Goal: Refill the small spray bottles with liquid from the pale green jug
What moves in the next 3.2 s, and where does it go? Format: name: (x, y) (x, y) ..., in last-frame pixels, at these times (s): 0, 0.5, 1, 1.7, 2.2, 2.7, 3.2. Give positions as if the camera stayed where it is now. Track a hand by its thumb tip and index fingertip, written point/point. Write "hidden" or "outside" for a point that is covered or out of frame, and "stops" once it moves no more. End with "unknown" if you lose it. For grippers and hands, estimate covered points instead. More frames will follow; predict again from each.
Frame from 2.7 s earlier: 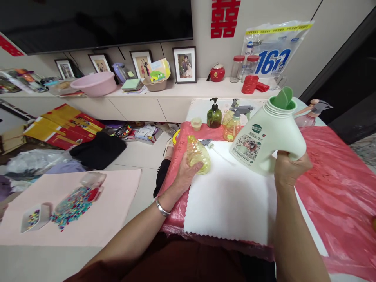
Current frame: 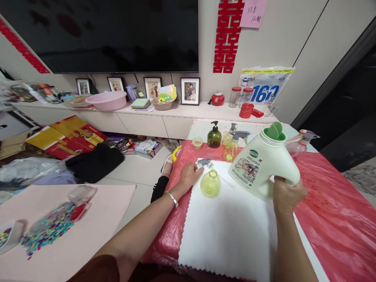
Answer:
pale green detergent jug: (261, 164) (261, 165) (259, 164) (252, 164) stops
translucent yellow spray bottle body: (210, 184) (210, 184) (210, 184) (210, 184) (211, 184) (216, 192) (218, 199)
grey trigger spray head with tube: (204, 163) (200, 161) (180, 153) (220, 214) (301, 225) (285, 211) (267, 196)
left hand: (202, 169)/(198, 171) (197, 167)/(195, 169) (187, 155)/(183, 163) (224, 226)/(222, 233) (210, 183)/(206, 168) (220, 191)/(220, 183) (223, 201)/(225, 190)
right hand: (279, 173)/(282, 176) (277, 173)/(281, 175) (271, 183)/(277, 181) (226, 222)/(221, 206) (296, 233)/(300, 226) unknown

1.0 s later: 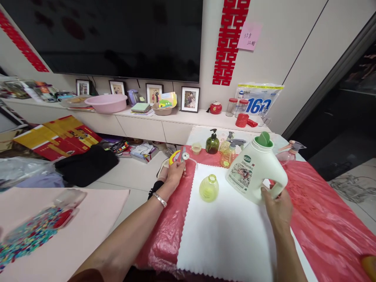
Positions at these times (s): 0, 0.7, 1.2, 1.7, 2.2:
translucent yellow spray bottle body: (209, 188) (209, 188) (210, 189) (214, 196) (216, 204)
grey trigger spray head with tube: (180, 157) (220, 216) (292, 225) (278, 211) (263, 196)
left hand: (187, 160)/(183, 167) (224, 225)/(221, 234) (210, 186)/(206, 173) (220, 194)/(219, 187) (222, 203)/(223, 193)
right hand: (265, 188)/(270, 186) (225, 223)/(220, 209) (287, 230)/(290, 226) unknown

